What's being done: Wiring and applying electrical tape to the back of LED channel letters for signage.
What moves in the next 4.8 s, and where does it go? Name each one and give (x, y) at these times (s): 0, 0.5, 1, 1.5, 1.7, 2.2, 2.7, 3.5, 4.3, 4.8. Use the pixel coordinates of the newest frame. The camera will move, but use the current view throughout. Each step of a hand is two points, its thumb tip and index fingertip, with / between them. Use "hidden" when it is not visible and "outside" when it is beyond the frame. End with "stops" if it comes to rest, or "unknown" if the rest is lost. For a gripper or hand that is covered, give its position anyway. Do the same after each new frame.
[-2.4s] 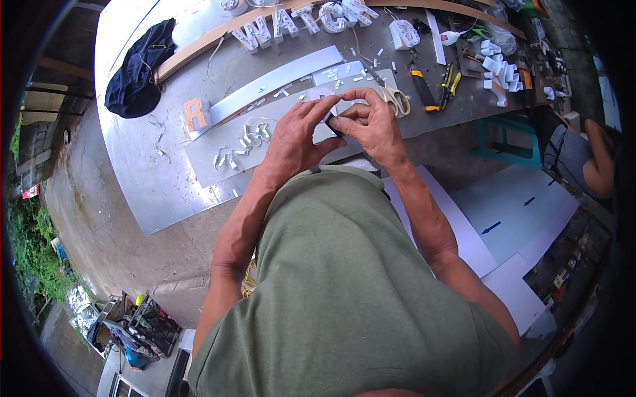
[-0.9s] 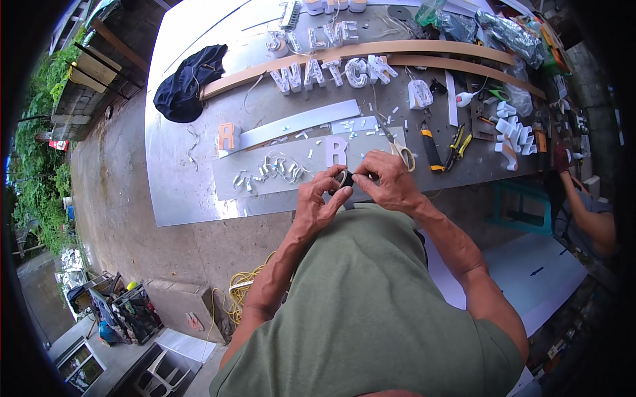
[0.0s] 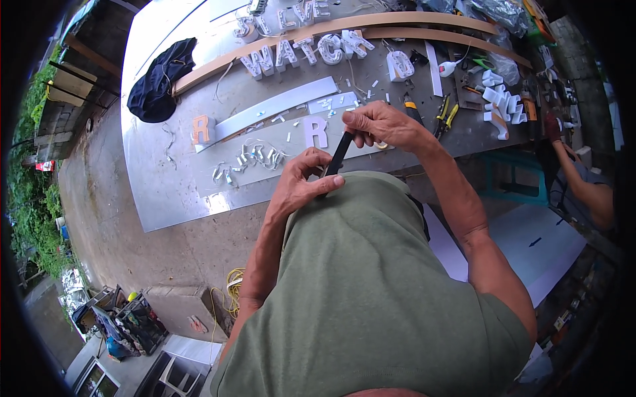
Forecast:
black electrical tape roll: (327, 181) (327, 192) (325, 187) (319, 180) (318, 179) (314, 175) (318, 177) (320, 176) (333, 141) (342, 138)
cream-handled scissors: (382, 142) (382, 142) (382, 142) (382, 127) (384, 131) (395, 167) (388, 163) (377, 157) (391, 134) (385, 123)
left hand: (338, 179)/(334, 159) (350, 185)/(342, 142) (348, 174)/(345, 140) (339, 169)/(324, 119) (340, 170)/(319, 110) (336, 175)/(323, 104) (341, 177)/(330, 106) (342, 179)/(330, 105) (352, 154)/(323, 98) (372, 140)/(352, 97)
right hand: (344, 116)/(353, 140) (336, 109)/(345, 140) (331, 110)/(350, 133) (384, 138)/(393, 132) (391, 148)/(393, 141) (418, 195)/(402, 176) unknown

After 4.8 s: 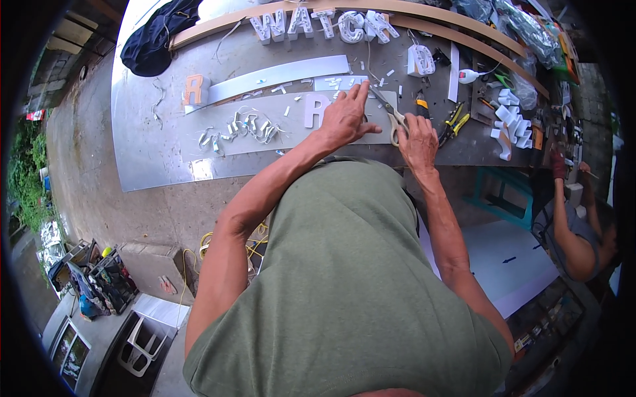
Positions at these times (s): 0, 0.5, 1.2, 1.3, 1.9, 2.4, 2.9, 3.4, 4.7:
small piece of black tape: (343, 94) (347, 106) (376, 115) (376, 119) (354, 141) (301, 142) (274, 124) (295, 102) (290, 133)
wired string of white LED modules: (240, 130) (240, 130) (240, 130) (240, 130) (234, 123) (232, 127) (214, 134) (210, 128) (227, 120)
left hand: (376, 130)/(365, 81) (339, 107)/(343, 94) (245, 115)/(245, 100) (241, 120)/(241, 103) (239, 108)/(241, 94) (248, 111)/(249, 100) (250, 120)/(247, 117) (267, 123)/(269, 121) (284, 134)/(285, 134)
right hand: (401, 128)/(406, 118) (354, 115)/(355, 104) (382, 116)/(381, 117) (383, 120)/(381, 121) (363, 143)/(360, 142) (310, 145)/(307, 142) (281, 126)/(278, 126) (304, 106)/(300, 102) (297, 133)/(293, 133)

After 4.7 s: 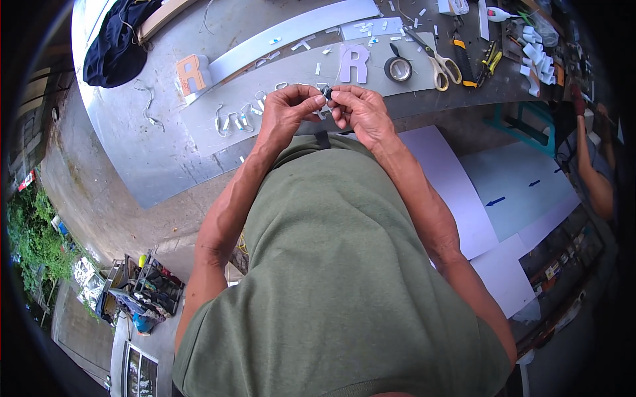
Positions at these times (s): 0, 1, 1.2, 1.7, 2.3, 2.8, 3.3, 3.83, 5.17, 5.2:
small piece of black tape: (327, 93) (328, 87) (328, 89) (327, 93) (322, 108) (319, 113) (317, 110) (316, 102) stops
wired string of white LED modules: (268, 107) (265, 107) (265, 107) (264, 107) (259, 108) (258, 113) stops
left hand: (322, 97)/(321, 96) (319, 94)/(322, 91) (322, 94)/(323, 94) (322, 96)/(320, 98) (315, 110)/(313, 109) (309, 116)/(307, 116) (312, 113)/(310, 106) (310, 108)/(313, 99) (308, 109)/(311, 105) (308, 109)/(311, 105)
right hand: (336, 93)/(330, 93) (336, 87)/(331, 87) (335, 88)/(330, 87) (332, 91)/(328, 90) (337, 88)/(320, 76) (324, 108)/(314, 101) (323, 112)/(316, 105) (321, 99)/(319, 97) (322, 105)/(317, 100) (320, 106)/(316, 99)

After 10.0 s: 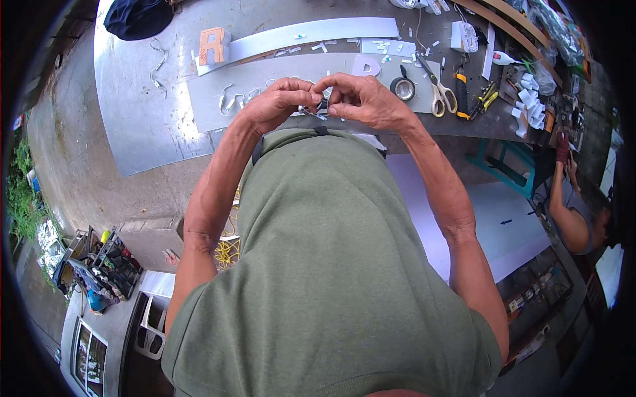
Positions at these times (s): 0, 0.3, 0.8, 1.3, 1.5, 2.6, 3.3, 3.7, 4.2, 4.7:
small piece of black tape: (323, 103) (326, 102) (327, 105) (331, 100) (329, 95) (333, 92) (337, 91) (335, 97) (334, 105) (335, 104)
left hand: (316, 97)/(322, 99) (317, 98)/(319, 102) (317, 104)/(321, 101) (323, 100)/(325, 98) (324, 103)/(323, 95) (329, 96)/(328, 101) (333, 103)/(327, 98) (331, 103)/(328, 93) stops
right hand: (331, 110)/(318, 93) (332, 103)/(320, 89) (337, 107)/(325, 95) (334, 105)/(329, 94) (334, 102)/(332, 95) (343, 105)/(351, 87) (345, 99)/(343, 91) stops

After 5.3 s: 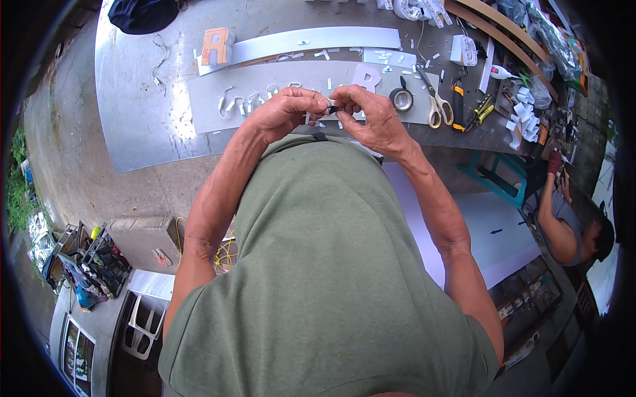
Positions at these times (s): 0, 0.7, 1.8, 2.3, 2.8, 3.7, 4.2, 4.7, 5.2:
left hand: (323, 104)/(328, 107) (331, 110)/(329, 109) (325, 106)/(327, 108) (327, 111)/(330, 108) (327, 113)/(333, 105) (332, 109)/(333, 108) (336, 112)/(331, 108) (337, 112)/(340, 100) (333, 114)/(333, 111)
right hand: (341, 115)/(334, 99) (340, 106)/(336, 94) (341, 115)/(337, 102) (343, 115)/(339, 105) (342, 110)/(343, 110) (341, 112)/(341, 105) (347, 110)/(345, 102) (346, 112)/(351, 107) (347, 118)/(349, 108)

